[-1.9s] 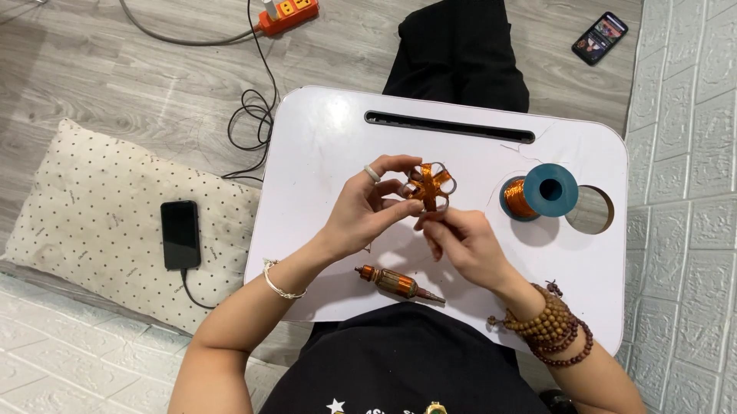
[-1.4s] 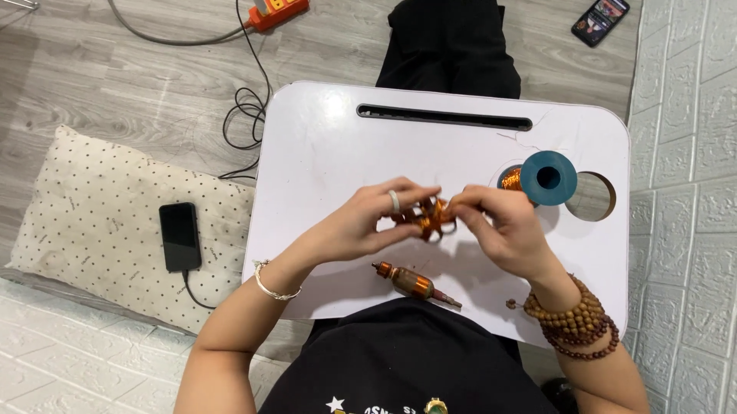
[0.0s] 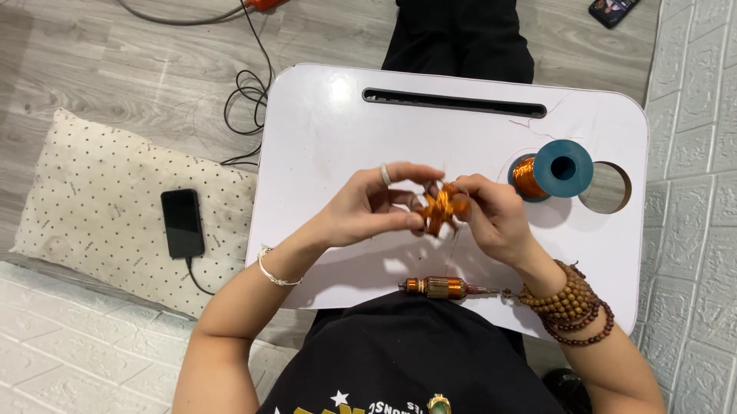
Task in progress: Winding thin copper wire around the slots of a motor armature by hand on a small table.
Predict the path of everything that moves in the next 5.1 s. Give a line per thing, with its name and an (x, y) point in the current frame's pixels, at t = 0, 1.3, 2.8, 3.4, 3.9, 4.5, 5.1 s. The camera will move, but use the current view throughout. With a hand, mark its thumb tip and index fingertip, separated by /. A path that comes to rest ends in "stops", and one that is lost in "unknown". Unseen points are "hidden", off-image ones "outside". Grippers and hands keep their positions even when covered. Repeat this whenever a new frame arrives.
flower-shaped metal core wound with copper wire: (439, 209) (428, 170) (424, 168) (438, 186) (424, 197) (432, 187) (410, 210)
cylindrical motor armature with shaft: (443, 287) (460, 283) hidden (546, 241) (555, 208) (554, 209) (498, 198)
left hand: (420, 219)/(438, 172) (414, 191)/(416, 136) (415, 182)/(422, 136) (418, 200)/(430, 152) (413, 206)/(429, 169) (413, 202)/(422, 153) (405, 220)/(427, 186)
right hand: (455, 194)/(446, 202) (431, 210)/(420, 216) (440, 200)/(432, 209) (449, 196)/(441, 209) (438, 209)/(433, 214) (434, 208)/(435, 226) (434, 206)/(429, 211)

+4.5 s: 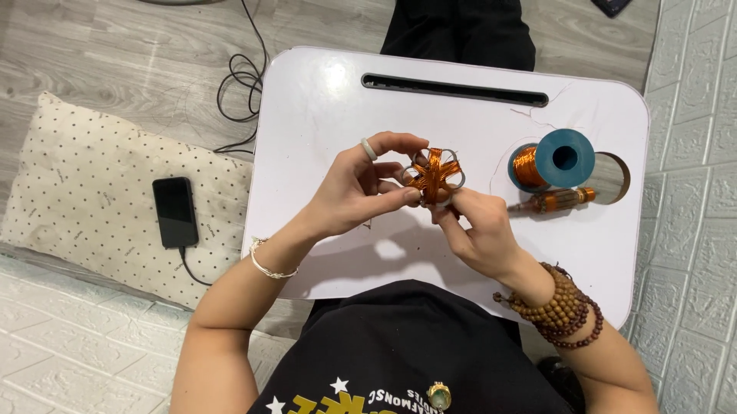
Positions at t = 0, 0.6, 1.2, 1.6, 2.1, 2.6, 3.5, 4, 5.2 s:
flower-shaped metal core wound with copper wire: (434, 177) (412, 201) (430, 216) (431, 234) (432, 173) (417, 155) (441, 175) (420, 147) (424, 190)
cylindrical motor armature with shaft: (557, 200) (502, 188) (489, 163) (481, 146) (502, 142) (487, 169) (511, 148) (496, 179) (503, 160)
left hand: (415, 192)/(425, 142) (406, 211)/(429, 177) (406, 217)/(434, 180) (408, 230)/(440, 199) (413, 186)/(423, 134) (410, 174)/(413, 125) (420, 192)/(434, 136) (413, 166)/(413, 111) (414, 200)/(439, 161)
right hand: (436, 199)/(436, 218) (435, 197)/(430, 202) (454, 182)/(442, 190) (485, 181)/(474, 181) (435, 192)/(434, 203) (432, 202)/(427, 208) (444, 183)/(440, 200) (428, 201)/(423, 206) (447, 191)/(442, 190)

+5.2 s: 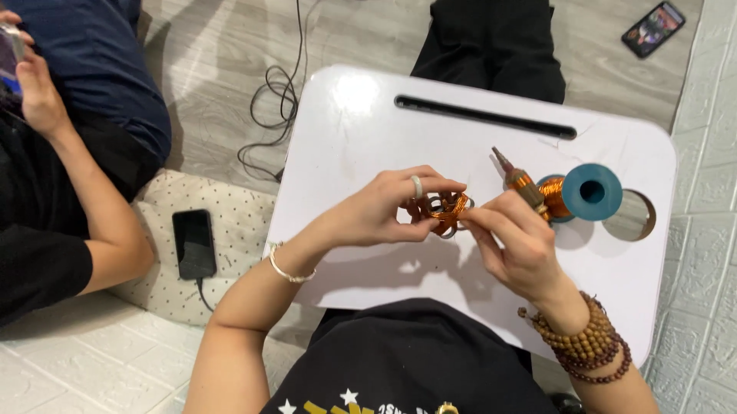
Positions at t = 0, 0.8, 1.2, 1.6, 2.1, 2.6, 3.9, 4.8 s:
flower-shaped metal core wound with copper wire: (446, 212) (458, 201) (446, 169) (451, 215) (462, 215) (445, 175) (448, 176) (441, 264)
cylindrical motor armature with shaft: (525, 189) (520, 188) (505, 189) (511, 173) (535, 167) (529, 184) (510, 188) (495, 198)
left hand: (435, 220)/(463, 184) (438, 217)/(456, 168) (434, 187)/(442, 137) (439, 222)/(466, 186) (440, 223)/(463, 178) (436, 189)/(449, 145) (434, 197)/(443, 144) (417, 270)/(452, 241)
right hand: (468, 214)/(463, 213) (459, 216)/(454, 221) (448, 227)/(444, 229) (470, 210)/(467, 211) (470, 206)/(468, 215) (452, 218)/(449, 219) (446, 222)/(445, 223) (468, 227)/(465, 220)

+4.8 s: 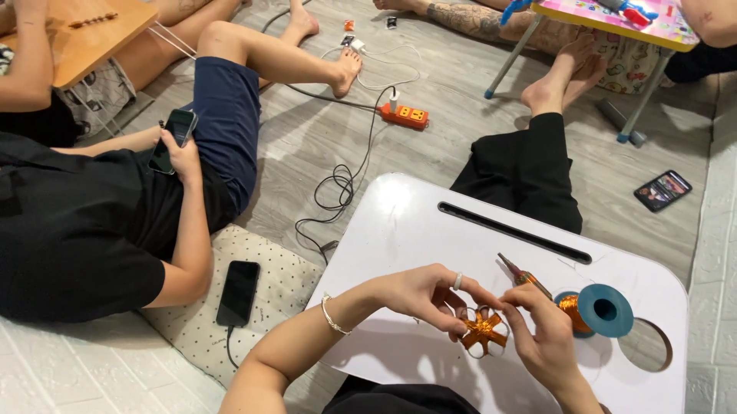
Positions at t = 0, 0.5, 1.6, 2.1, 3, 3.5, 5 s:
flower-shaped metal core wound with copper wire: (481, 330) (486, 281) (496, 297) (473, 265) (478, 293) (489, 272) (483, 259)
cylindrical motor armature with shaft: (531, 284) (530, 279) (504, 211) (477, 211) (442, 228) stops
left hand: (459, 331)/(493, 311) (472, 295)/(490, 253) (479, 306)/(500, 270) (466, 278)/(486, 246) (465, 304)/(495, 276) (474, 287)/(486, 243) (477, 277)/(487, 236)
right hand: (504, 309)/(502, 302) (483, 303)/(482, 307) (495, 302)/(492, 299) (482, 317)/(473, 310) (504, 317)/(496, 313) (484, 311)/(478, 312) (480, 309)/(472, 299)

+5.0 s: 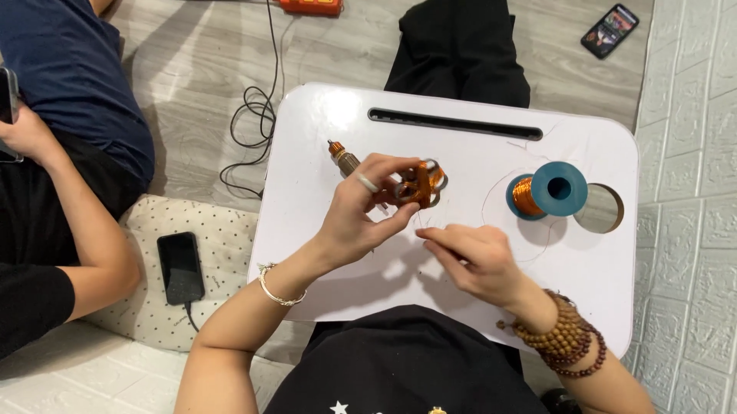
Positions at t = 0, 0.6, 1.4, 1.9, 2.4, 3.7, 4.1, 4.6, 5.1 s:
flower-shaped metal core wound with copper wire: (420, 184) (439, 233) (428, 197) (409, 183) (414, 186) (420, 196) (418, 189) (425, 197) (423, 197)
left hand: (417, 206)/(419, 156) (420, 245)/(442, 196) (422, 218)/(427, 162) (400, 197)/(406, 152) (411, 198)/(412, 151) (432, 226)/(431, 220) (427, 220)/(429, 217) (427, 230)/(436, 225) (432, 233)/(438, 223)
right hand: (426, 240)/(416, 233) (452, 228)/(446, 227) (430, 249)/(419, 252) (445, 233)/(427, 225) (443, 229)/(435, 217) (444, 231)/(443, 221) (440, 235)/(447, 215) (438, 236)/(440, 227) (443, 228)/(443, 221)

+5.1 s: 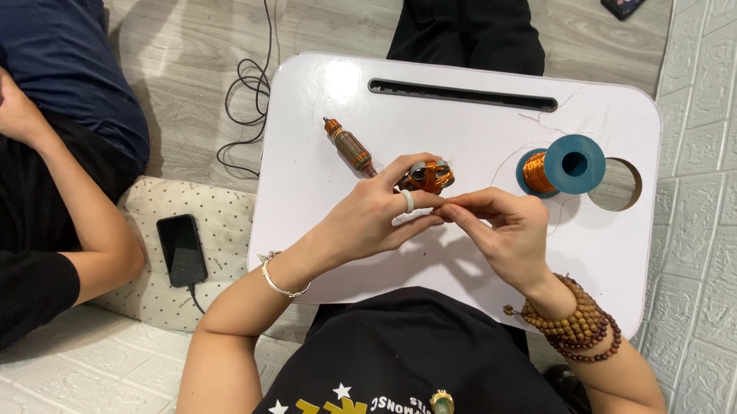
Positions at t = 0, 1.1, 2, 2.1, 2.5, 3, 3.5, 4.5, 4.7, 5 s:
flower-shaped metal core wound with copper wire: (426, 177) (425, 180) (444, 182) (445, 184) (440, 197) (459, 213) (475, 189) (444, 239) (458, 256) (481, 230)
left hand: (435, 216)/(442, 205) (428, 208)/(437, 206) (436, 212)/(443, 218) (435, 212)/(442, 218) (417, 184)/(423, 189) (426, 189)/(436, 184) (429, 192)/(440, 186) (431, 210)/(438, 209) (430, 201)/(436, 198) (435, 203)/(448, 181)
right hand: (448, 210)/(447, 202) (453, 225)/(446, 226) (453, 194)/(444, 178) (457, 191)/(448, 179) (461, 196)/(455, 189) (474, 227)/(456, 173) (494, 201)/(486, 153) (456, 246)/(444, 226) (465, 266)/(457, 240) (492, 239)/(481, 205)

